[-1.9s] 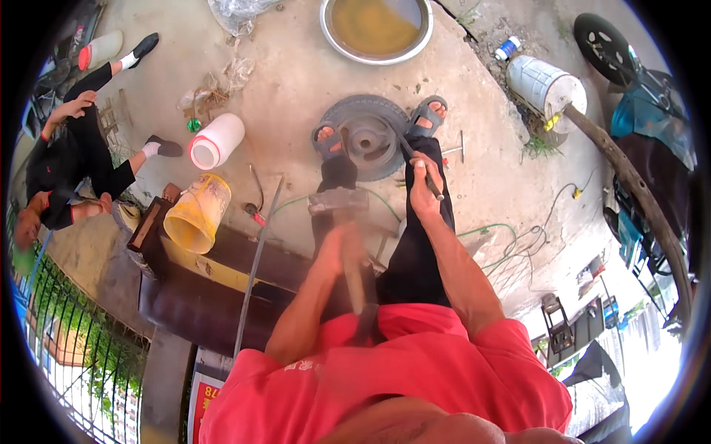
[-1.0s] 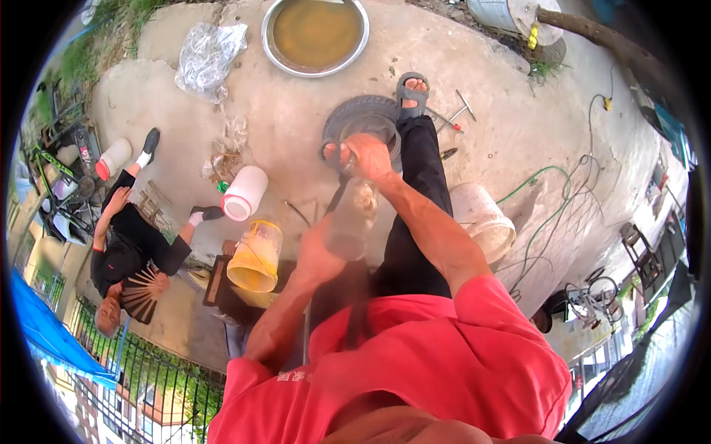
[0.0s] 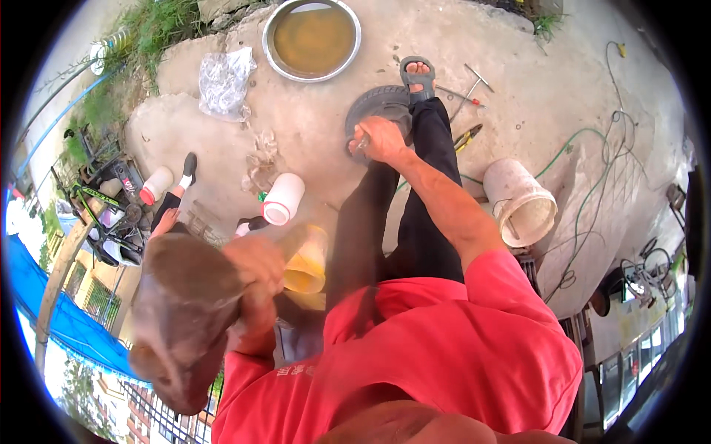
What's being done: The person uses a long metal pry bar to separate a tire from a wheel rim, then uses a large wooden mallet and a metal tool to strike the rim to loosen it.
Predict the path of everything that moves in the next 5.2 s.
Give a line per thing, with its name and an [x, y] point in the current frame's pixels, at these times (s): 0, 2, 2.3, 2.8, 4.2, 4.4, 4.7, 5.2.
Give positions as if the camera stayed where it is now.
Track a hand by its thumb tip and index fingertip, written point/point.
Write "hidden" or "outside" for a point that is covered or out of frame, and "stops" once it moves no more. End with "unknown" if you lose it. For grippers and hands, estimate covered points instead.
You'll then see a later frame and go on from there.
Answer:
wooden-handled sledge hammer: [194, 311] [330, 272] [335, 276] [337, 270] [349, 268] [340, 266] [335, 264] [331, 256]
metal pry bar: [362, 142] [397, 133] [392, 118] [388, 116] [358, 160] stops
left hand: [282, 254]/[277, 255] [338, 255]/[336, 256] [342, 267]/[341, 272] [352, 272]/[350, 275] [360, 269]/[359, 272] [353, 268]/[351, 272] [346, 265]/[344, 269] [342, 260]/[341, 264]
right hand: [359, 134]/[365, 135] [380, 130]/[378, 130] [376, 116]/[377, 118] [373, 116]/[374, 117] [356, 162]/[350, 158] [357, 156]/[351, 152] [354, 155]/[349, 150] [353, 158]/[351, 157]

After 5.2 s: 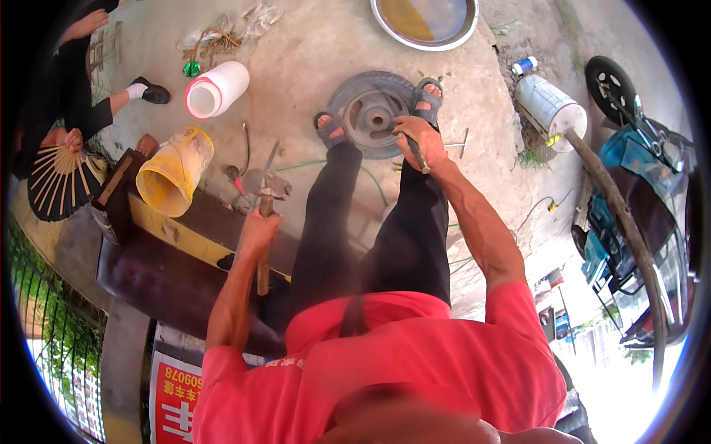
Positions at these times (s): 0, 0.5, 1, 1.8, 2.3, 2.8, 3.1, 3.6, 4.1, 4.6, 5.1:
wooden-handled sledge hammer: [265, 202] [364, 224] [303, 378] [352, 156] [308, 163] [312, 184] [314, 177] [318, 199] [323, 213] stops
metal pry bar: [412, 144] [381, 133] [379, 133] [385, 105] [408, 161] [409, 150] [412, 142] [418, 147] [425, 131] [428, 139] [427, 145]
left hand: [280, 215]/[273, 219] [371, 225]/[368, 199] [382, 270]/[392, 246] [360, 176]/[346, 176] [329, 198]/[324, 198] [332, 212]/[318, 228] [331, 202]/[322, 209] [333, 196]/[324, 206] [333, 209]/[329, 217] stops
right hand: [401, 135]/[398, 130] [378, 134]/[378, 126] [381, 138]/[382, 130] [394, 113]/[394, 109] [408, 153]/[408, 146] [404, 137]/[408, 126] [405, 135]/[406, 126] [409, 135]/[404, 129] [411, 121]/[407, 117] [415, 126]/[410, 123] [416, 132]/[410, 130]

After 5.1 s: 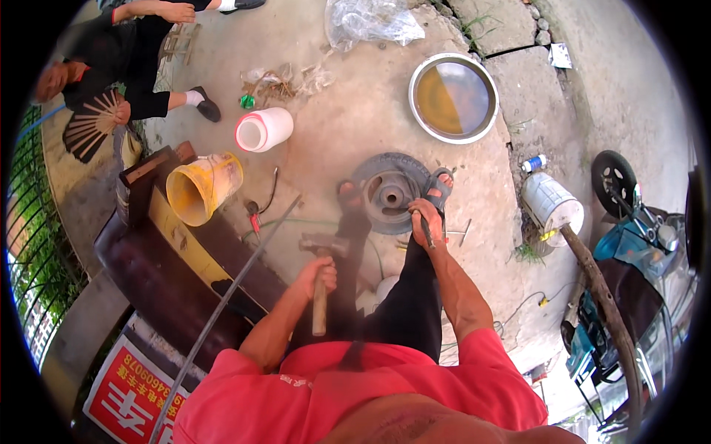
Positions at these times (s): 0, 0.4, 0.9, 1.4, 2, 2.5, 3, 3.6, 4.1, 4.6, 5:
wooden-handled sledge hammer: [323, 258] [318, 256] [318, 254] [316, 253] [334, 233] [405, 251] [305, 292] [278, 275] [327, 265] [327, 225] [323, 222]
metal pry bar: [424, 225] [423, 223] [426, 221] [425, 221] [422, 213] [408, 205] [397, 203] [393, 199] [397, 186] [413, 174] [432, 218]
left hand: [330, 259]/[329, 265] [326, 257]/[325, 263] [326, 254]/[325, 260] [323, 255]/[322, 260] [344, 250]/[337, 253] [397, 270]/[396, 249] [361, 275]/[366, 261] [331, 274]/[327, 267] [371, 286]/[367, 274] [336, 241]/[331, 235] [328, 245]/[323, 244]
right hand: [417, 212]/[413, 210] [415, 211]/[411, 209] [418, 210]/[415, 208] [418, 209]/[414, 207] [415, 200]/[414, 200] [399, 207]/[400, 202] [397, 200]/[399, 198] [396, 200]/[395, 194] [392, 191]/[391, 185] [403, 182]/[404, 180] [427, 206]/[425, 205]

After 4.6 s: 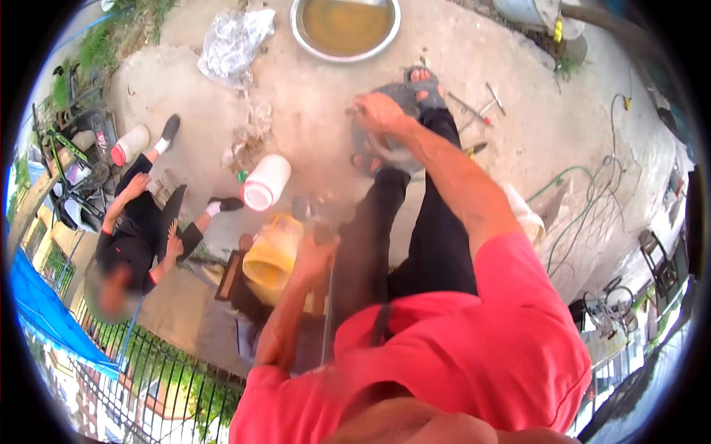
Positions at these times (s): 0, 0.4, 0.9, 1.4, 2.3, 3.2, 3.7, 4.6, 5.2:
wooden-handled sledge hammer: [318, 220] [311, 221] [348, 241] [348, 244] [356, 251] [378, 253] [386, 257] [389, 251] [393, 253]
metal pry bar: [357, 110] [411, 126] [413, 110] [390, 118] [365, 147] [487, 140] [513, 174] [499, 152] [503, 157]
left hand: [337, 226]/[331, 224] [331, 235]/[328, 237] [365, 250]/[364, 254] [363, 250]/[364, 252] [361, 248]/[363, 253] [378, 247]/[382, 254] [390, 248]/[393, 256] [396, 247]/[399, 255] [400, 248]/[403, 255]
right hand: [355, 124]/[357, 121] [394, 121]/[395, 120] [409, 97]/[411, 104] [391, 115]/[392, 115] [362, 150]/[362, 147] [502, 160]/[499, 156] [517, 187]/[515, 181] [508, 160]/[505, 153] [509, 164]/[505, 156]

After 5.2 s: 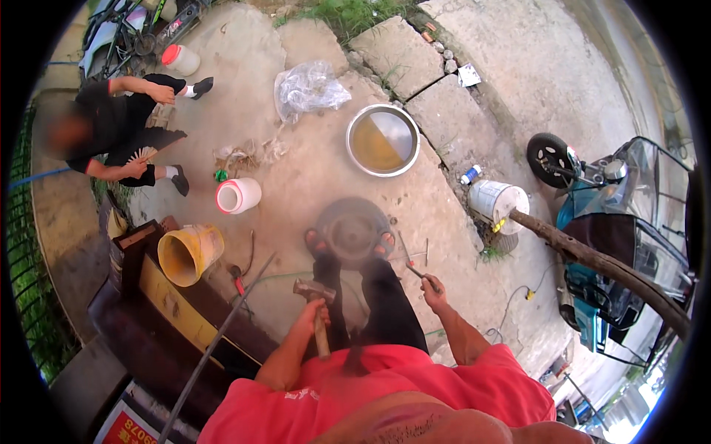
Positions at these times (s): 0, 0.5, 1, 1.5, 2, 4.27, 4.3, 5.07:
right hand: [423, 280]/[422, 276] [424, 281]/[423, 278] [424, 282]/[423, 277] [424, 280]/[423, 277] [423, 280]/[422, 276] [422, 280]/[421, 277] [422, 280]/[421, 276] [413, 268]/[412, 266]

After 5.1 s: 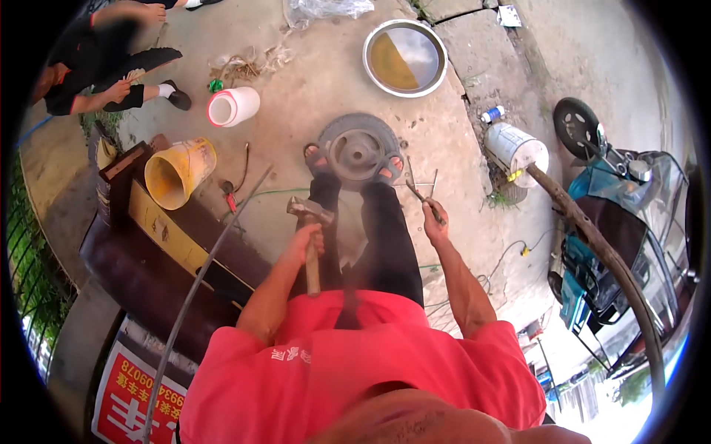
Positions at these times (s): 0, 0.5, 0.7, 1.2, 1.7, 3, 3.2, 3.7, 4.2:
wooden-handled sledge hammer: [310, 222] [312, 222] [312, 222] [308, 224] [306, 218] [228, 118] [328, 132] [285, 150] [297, 169]
metal pry bar: [423, 201] [388, 167] [378, 160] [366, 150] [373, 134] [346, 127] [347, 133] [333, 135] [360, 171]
left hand: [319, 225]/[317, 232] [321, 224]/[320, 230] [320, 225]/[319, 231] [315, 227]/[316, 234] [313, 225]/[314, 230] [315, 150]/[312, 149] [321, 150]/[318, 148] [302, 173]/[298, 171] [305, 187]/[300, 188]
right hand: [425, 205]/[424, 201] [388, 175]/[387, 169] [378, 167]/[376, 161] [364, 158]/[361, 152] [371, 140]/[366, 137] [344, 131]/[344, 132] [345, 135]/[345, 133] [336, 140]/[334, 138] [362, 163]/[361, 159]

